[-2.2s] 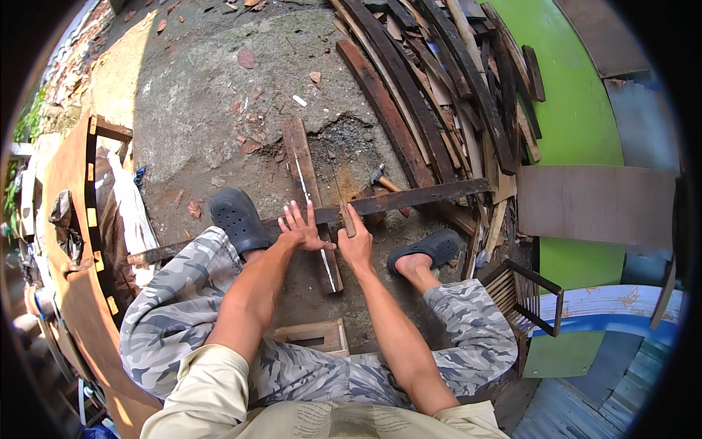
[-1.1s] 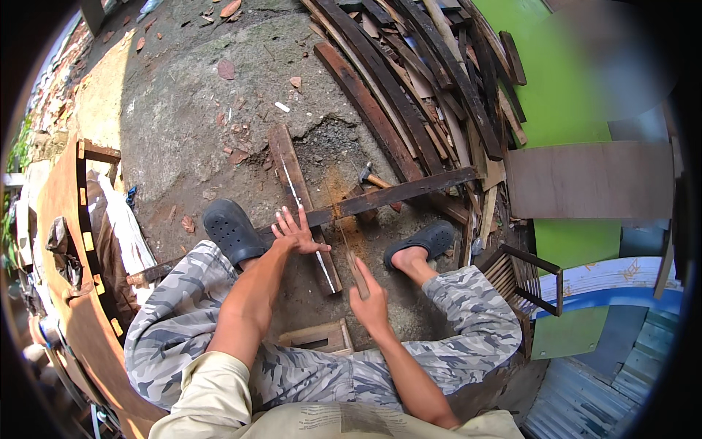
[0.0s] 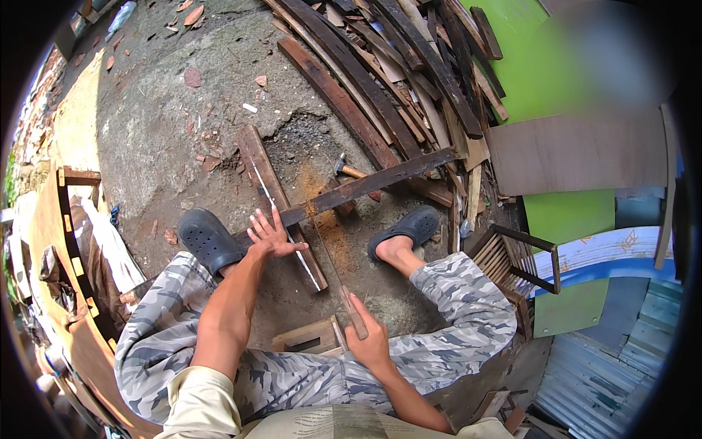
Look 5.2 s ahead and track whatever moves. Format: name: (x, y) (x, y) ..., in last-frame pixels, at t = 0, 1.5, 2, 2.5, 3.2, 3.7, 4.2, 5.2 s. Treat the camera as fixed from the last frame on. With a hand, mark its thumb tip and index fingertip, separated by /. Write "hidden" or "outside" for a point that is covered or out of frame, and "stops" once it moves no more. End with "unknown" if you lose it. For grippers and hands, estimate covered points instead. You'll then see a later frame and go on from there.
hand saw with wooden handle: (336, 272) (316, 220) (332, 265) (335, 273) (336, 274) (324, 252) (311, 201) (333, 257)
right hand: (347, 318)/(350, 286) (330, 258)/(332, 227) (350, 312)/(350, 280) (351, 322)/(351, 290) (355, 329)/(355, 297) (340, 300)/(340, 268) (317, 230)/(320, 202) (350, 305)/(348, 275)

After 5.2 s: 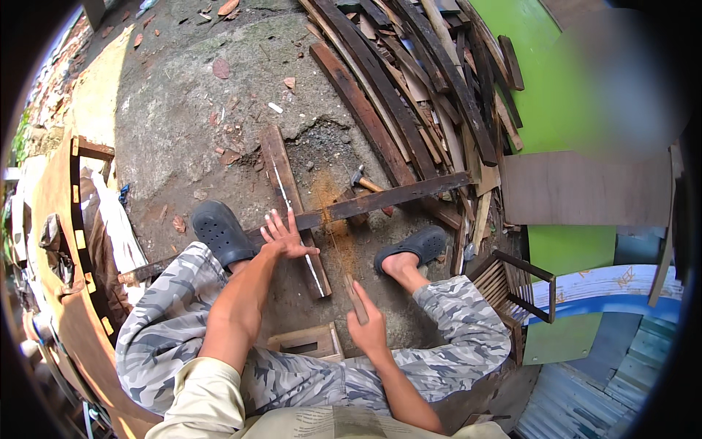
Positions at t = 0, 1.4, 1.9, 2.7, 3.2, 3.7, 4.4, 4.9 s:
hand saw with wooden handle: (343, 261) (329, 206) (341, 257) (329, 202) (332, 230) (348, 283) (344, 267) (350, 281)
right hand: (354, 310)/(356, 280) (334, 238)/(339, 212) (351, 306)/(356, 276) (333, 237)/(340, 210) (338, 273)/(343, 243) (360, 335)/(363, 305) (354, 319)/(358, 287) (361, 337)/(367, 303)

